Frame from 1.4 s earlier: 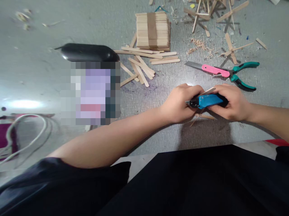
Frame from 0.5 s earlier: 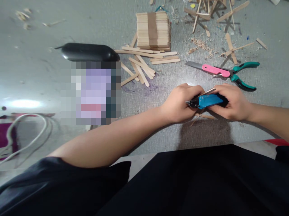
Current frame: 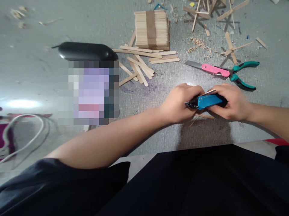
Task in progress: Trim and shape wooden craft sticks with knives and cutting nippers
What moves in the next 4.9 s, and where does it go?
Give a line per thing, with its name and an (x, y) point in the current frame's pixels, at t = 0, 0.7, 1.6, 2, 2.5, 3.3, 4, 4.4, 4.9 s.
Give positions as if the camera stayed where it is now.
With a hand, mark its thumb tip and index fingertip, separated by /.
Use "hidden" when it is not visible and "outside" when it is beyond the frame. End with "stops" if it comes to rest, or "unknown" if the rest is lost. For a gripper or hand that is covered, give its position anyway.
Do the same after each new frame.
blue and black utility knife: (207, 101) (206, 102) (206, 102) (206, 102) (205, 103) (208, 99) (211, 95) stops
wooden craft stick: (204, 94) (204, 95) (203, 95) (204, 96) (203, 96) (202, 91) (200, 87) (198, 83) (198, 83)
left hand: (203, 106)/(201, 102) (201, 106)/(200, 103) (200, 105)/(200, 103) (202, 106)/(200, 103) (199, 106)/(199, 103) (202, 101)/(201, 102) (198, 88)/(194, 100) (198, 84)/(192, 98) (198, 83)/(193, 98)

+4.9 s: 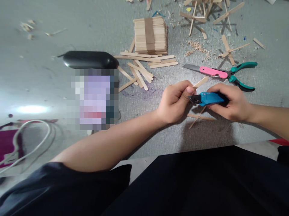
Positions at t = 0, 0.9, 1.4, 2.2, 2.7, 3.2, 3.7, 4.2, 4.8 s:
blue and black utility knife: (209, 98) (206, 102) (206, 103) (205, 106) (205, 106) (204, 106) (205, 107) (205, 107) (205, 110)
wooden craft stick: (196, 86) (199, 87) (200, 89) (202, 92) (202, 92) (202, 93) (202, 94) (203, 95) (202, 101)
left hand: (196, 86)/(191, 100) (201, 88)/(193, 101) (204, 91)/(195, 103) (203, 93)/(196, 104) (204, 93)/(196, 105) (205, 93)/(196, 105) (207, 95)/(196, 105) (207, 95)/(197, 106) (206, 97)/(197, 106)
right hand: (206, 106)/(205, 101) (206, 108)/(202, 103) (206, 109)/(202, 104) (206, 110)/(201, 105) (206, 110)/(201, 105) (206, 110)/(201, 105) (206, 111)/(199, 105) (205, 111)/(200, 105) (203, 114)/(200, 108)

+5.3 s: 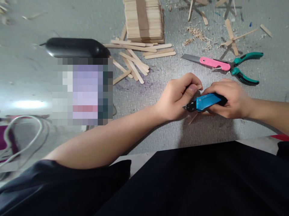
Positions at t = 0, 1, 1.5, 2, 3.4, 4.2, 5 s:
blue and black utility knife: (206, 101) (213, 91) (214, 89) (215, 86) stops
wooden craft stick: (198, 88) (188, 77) (189, 75) (188, 72) (189, 71) (190, 73) (192, 73)
left hand: (200, 85)/(199, 92) (193, 79)/(199, 78) (194, 81)/(199, 78) (190, 80)/(195, 75) (192, 79)/(194, 68) (193, 85)/(197, 69) (193, 88)/(198, 68)
right hand: (207, 105)/(201, 100) (207, 99)/(207, 95) (208, 97)/(207, 92) (210, 94)/(209, 90) (210, 92)/(210, 84) (210, 93)/(210, 87) (209, 93)/(210, 88)

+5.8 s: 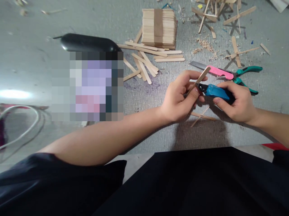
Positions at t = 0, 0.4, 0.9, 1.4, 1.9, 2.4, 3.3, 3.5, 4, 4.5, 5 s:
blue and black utility knife: (215, 92) (213, 95) stops
wooden craft stick: (199, 81) (201, 83) (200, 84) (200, 85) (200, 85) (200, 85) (202, 85) stops
left hand: (201, 89)/(206, 82) (202, 90)/(208, 86) (204, 91)/(207, 90) (203, 91)/(207, 92) stops
right hand: (211, 100)/(213, 93) (210, 102)/(210, 94) (209, 104)/(210, 95) (209, 103)/(208, 96) (209, 104)/(209, 95) (209, 104)/(209, 95) (208, 105)/(208, 96) stops

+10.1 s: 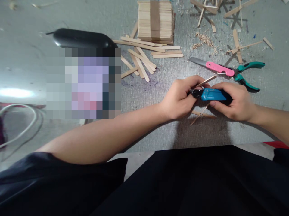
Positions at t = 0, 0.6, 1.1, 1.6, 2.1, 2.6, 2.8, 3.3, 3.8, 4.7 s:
blue and black utility knife: (211, 94) (211, 95) (210, 95) (210, 95) (210, 95) (212, 94) (212, 93) (215, 90) stops
wooden craft stick: (204, 82) (204, 84) (204, 85) (205, 85) (205, 86) (201, 83) (200, 81) (195, 77) stops
left hand: (203, 91)/(207, 93) (202, 96)/(208, 93) (203, 95)/(208, 93) (203, 96)/(208, 93) (204, 96)/(208, 94) (204, 90)/(207, 92) (206, 88)/(208, 90) (202, 87)/(211, 69) (203, 86)/(202, 53) (198, 83)/(200, 53)
right hand: (207, 104)/(207, 95) (207, 104)/(207, 95) (207, 104)/(205, 93) (207, 104)/(204, 92) (208, 104)/(204, 93) (207, 105)/(206, 94) (208, 104)/(207, 93) (211, 99)/(209, 91) stops

